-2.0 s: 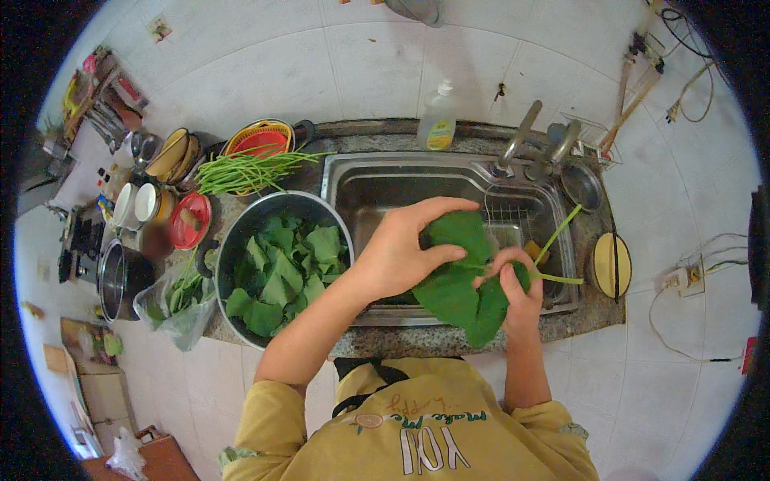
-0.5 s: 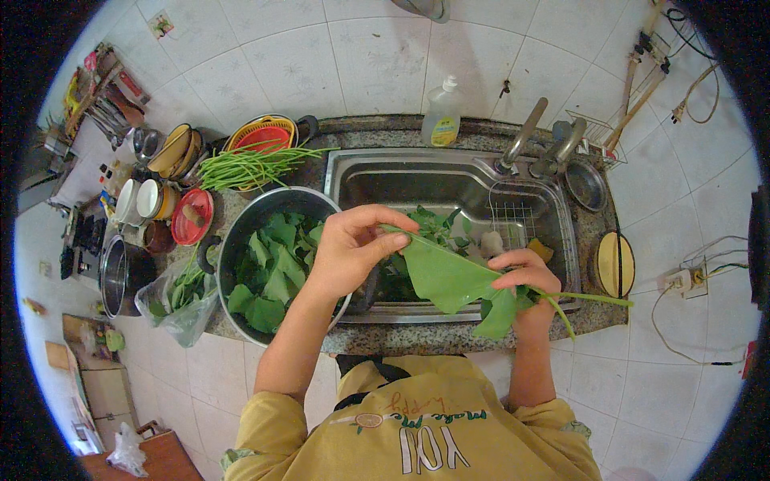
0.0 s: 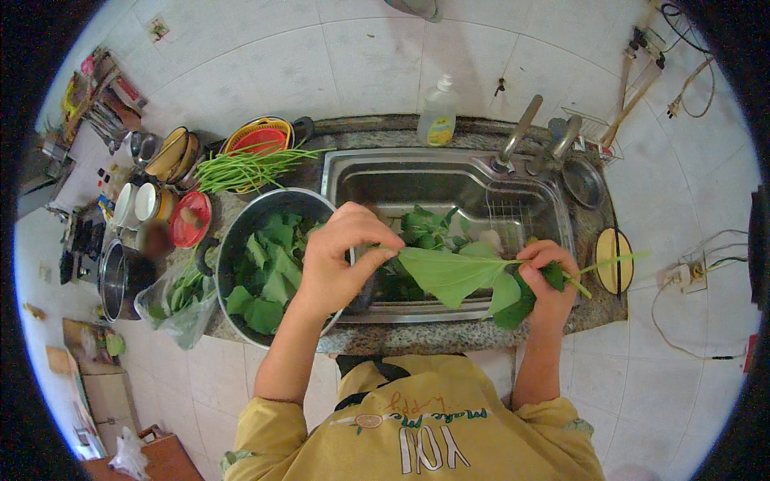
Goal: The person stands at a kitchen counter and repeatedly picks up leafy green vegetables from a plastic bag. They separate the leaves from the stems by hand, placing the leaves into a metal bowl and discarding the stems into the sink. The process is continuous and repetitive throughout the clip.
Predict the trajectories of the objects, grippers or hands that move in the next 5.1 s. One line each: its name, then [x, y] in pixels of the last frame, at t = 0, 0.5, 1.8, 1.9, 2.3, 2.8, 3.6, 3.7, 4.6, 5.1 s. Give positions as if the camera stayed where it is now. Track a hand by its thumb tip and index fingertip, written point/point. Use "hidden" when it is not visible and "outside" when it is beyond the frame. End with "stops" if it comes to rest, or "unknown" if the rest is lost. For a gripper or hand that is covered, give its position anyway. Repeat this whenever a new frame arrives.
large green leaf with stem: [457, 274] [468, 266] [477, 257] [474, 256] [469, 260] [433, 248] [373, 226] [373, 226] [408, 262] [430, 271]
heart-shaped green leaf with stem: [520, 301] [497, 306] [472, 298] [467, 298] [452, 314] [433, 299] [412, 300] [416, 302] [427, 295] [430, 315]
left hand: [389, 254]/[395, 241] [463, 283]/[469, 255] [294, 237]/[289, 223] [317, 248]/[314, 229] [435, 272]/[446, 247] [406, 254]/[416, 248] [387, 257]/[380, 249] [389, 258]/[381, 250] [420, 279]/[421, 276] [429, 285]/[431, 286]
right hand: [518, 271]/[529, 264] [488, 284]/[505, 286] [469, 263]/[467, 257] [463, 260]/[460, 258] [437, 279]/[438, 272] [440, 262]/[419, 257] [448, 277]/[440, 255] [456, 266]/[445, 251] [449, 270]/[444, 264] [441, 276]/[436, 274]

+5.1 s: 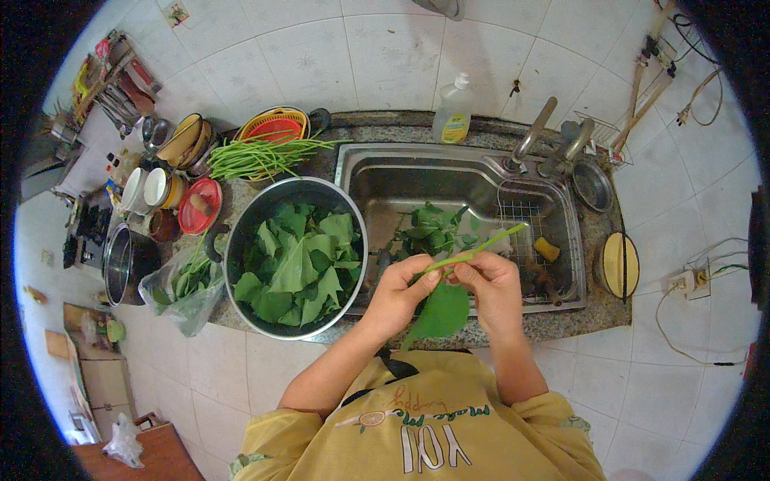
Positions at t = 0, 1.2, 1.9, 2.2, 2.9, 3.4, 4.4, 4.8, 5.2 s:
large green leaf with stem: [443, 262] [245, 240] [238, 209] [238, 136] hidden hidden hidden hidden hidden
heart-shaped green leaf with stem: [442, 307] [289, 227] [244, 207] [243, 136] hidden hidden hidden hidden hidden
broad green leaf with long stem: hidden hidden hidden [188, 275] [188, 275] [191, 273] [220, 261] [241, 282] [239, 287]
left hand: [442, 276]/[443, 278] [250, 264]/[257, 242] [246, 263]/[224, 223] [219, 283]/[218, 266] [205, 294]/[208, 286] [188, 277]/[187, 269] [209, 266]/[207, 234] [212, 272]/[229, 255] [199, 255]/[227, 260]
right hand: [454, 268]/[449, 265] [280, 246]/[281, 238] [242, 224]/[247, 224] [245, 141]/[250, 136] [252, 148]/[253, 135] [223, 198]/[224, 191] [216, 260]/[222, 247] [244, 248]/[254, 234] [244, 251]/[253, 237]

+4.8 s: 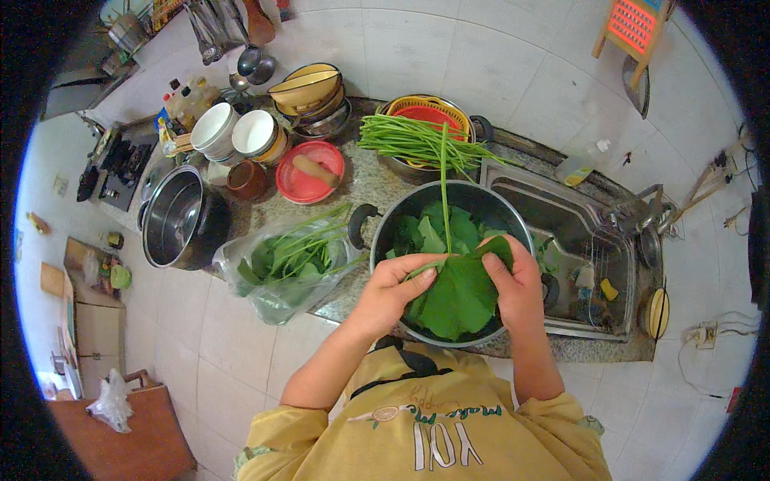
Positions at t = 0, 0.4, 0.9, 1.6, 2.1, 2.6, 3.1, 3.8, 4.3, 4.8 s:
broad green leaf with long stem: [457, 289] [461, 295] [465, 301] [471, 294] [477, 296] [473, 260] [472, 266] [472, 282] [483, 279] [483, 286]
left hand: [438, 274]/[447, 256] [421, 249]/[449, 262] [399, 235]/[453, 260] [443, 279]/[459, 261] [431, 253]/[463, 266] [432, 282]/[436, 276] [416, 284]/[420, 282] [416, 278]/[427, 268] [474, 303]/[468, 290] [474, 288]/[461, 265]
right hand: [483, 256]/[484, 241] [494, 261]/[490, 246] [502, 264]/[499, 252] [540, 235]/[489, 244] [508, 252]/[496, 249] [532, 257]/[521, 262] [545, 260]/[532, 265] [551, 276]/[541, 284] [533, 274]/[522, 283] [513, 274]/[509, 283]

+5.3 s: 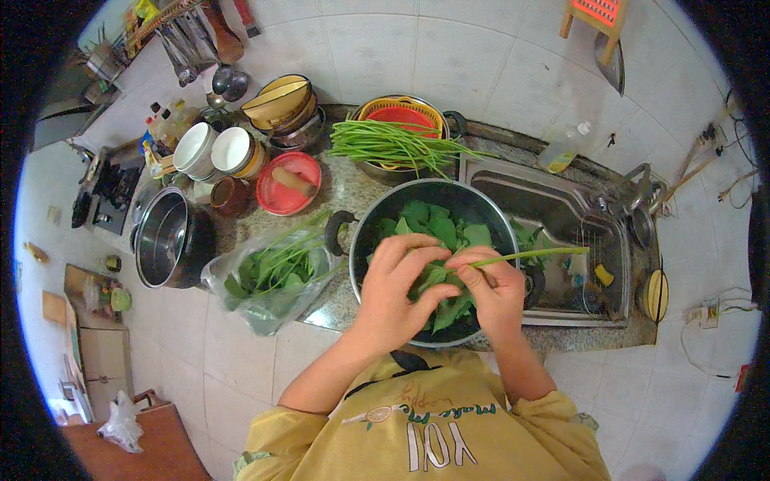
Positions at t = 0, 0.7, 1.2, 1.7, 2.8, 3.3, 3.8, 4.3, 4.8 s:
broad green leaf with long stem: [450, 274] [439, 313] [458, 315] [437, 319] [456, 255] [483, 241] [446, 249] [413, 269] [397, 276]
left hand: [446, 280]/[440, 254] [436, 268]/[467, 284] [438, 280]/[460, 282] [436, 281]/[456, 283] [384, 245]/[402, 241] [412, 257]/[416, 237] [414, 279]/[414, 267] [404, 280]/[406, 265] [422, 282]/[423, 267]
right hand: [460, 269]/[453, 263] [477, 249]/[470, 251] [469, 248]/[457, 256] [468, 246]/[456, 250] [485, 238]/[473, 241] [456, 260]/[455, 257] [474, 236]/[476, 227] [421, 275]/[422, 265] [439, 266]/[431, 273]

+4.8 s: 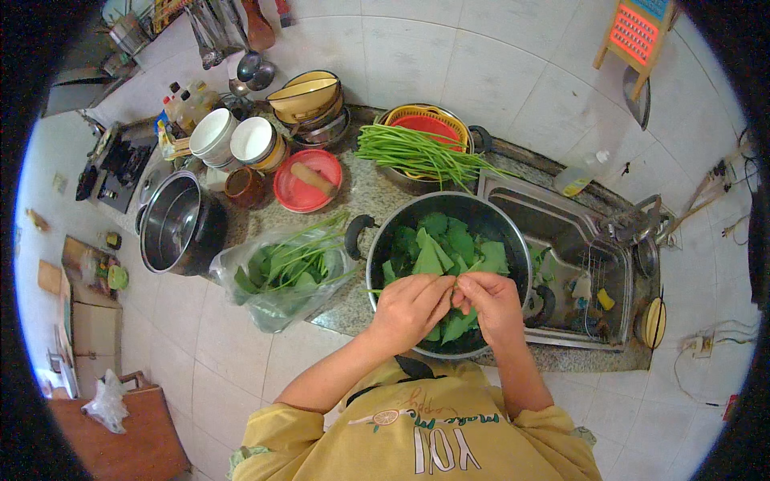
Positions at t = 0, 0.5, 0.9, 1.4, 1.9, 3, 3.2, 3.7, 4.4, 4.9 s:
broad green leaf with long stem: [421, 286] [445, 276] [432, 279] [415, 269] [408, 124] hidden hidden hidden hidden hidden
pair of green stems: hidden hidden hidden hidden hidden [324, 226] [325, 223] [330, 231] [422, 266] [432, 271]
left hand: [445, 294]/[449, 280] [436, 277]/[442, 271] [422, 255]/[427, 243] [388, 252]/[388, 247] [288, 284]/[289, 284] [310, 249]/[311, 236] [314, 235]/[310, 223] [316, 237]/[315, 233] [397, 283]/[409, 277] [416, 289]/[430, 286]
right hand: [463, 280]/[454, 286] [473, 284]/[466, 280] [580, 273]/[592, 259] [444, 292]/[442, 283] [427, 136]/[430, 131] [430, 255]/[427, 248] [436, 270]/[435, 264] [451, 283]/[449, 278] [422, 262]/[415, 254] [446, 250]/[430, 241]

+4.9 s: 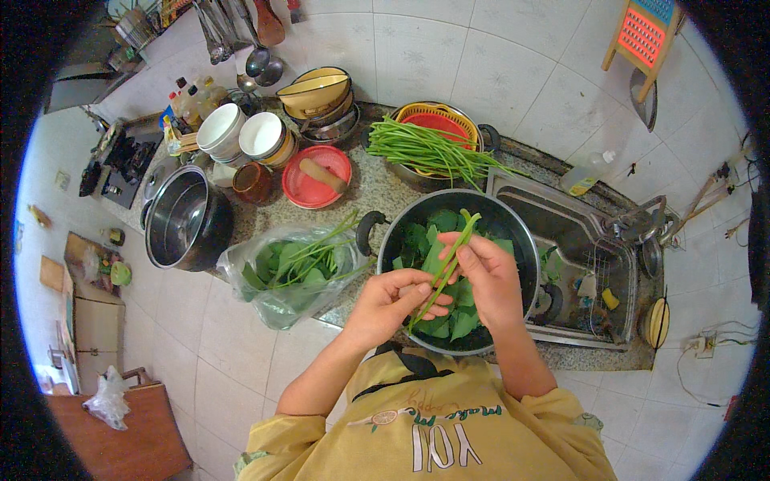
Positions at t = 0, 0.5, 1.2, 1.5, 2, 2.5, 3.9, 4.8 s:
pair of green stems: [445, 267] [473, 250] [432, 220] [422, 113] [411, 130] [407, 131] hidden hidden
single long green stem: hidden hidden hidden hidden hidden [310, 241] [348, 233] [366, 233]
left hand: [429, 285]/[443, 282] [432, 301]/[447, 297] [416, 283]/[433, 279] [375, 282]/[392, 280] [354, 290]/[372, 289] [350, 292]/[364, 289] [349, 250]/[356, 247] [372, 249]/[381, 238]
right hand: [460, 246]/[443, 237] [494, 221]/[481, 220] [435, 217]/[424, 208] [434, 125]/[435, 119] [422, 135]/[422, 123] [419, 136]/[424, 118] [413, 279]/[404, 269] [427, 313]/[422, 310]

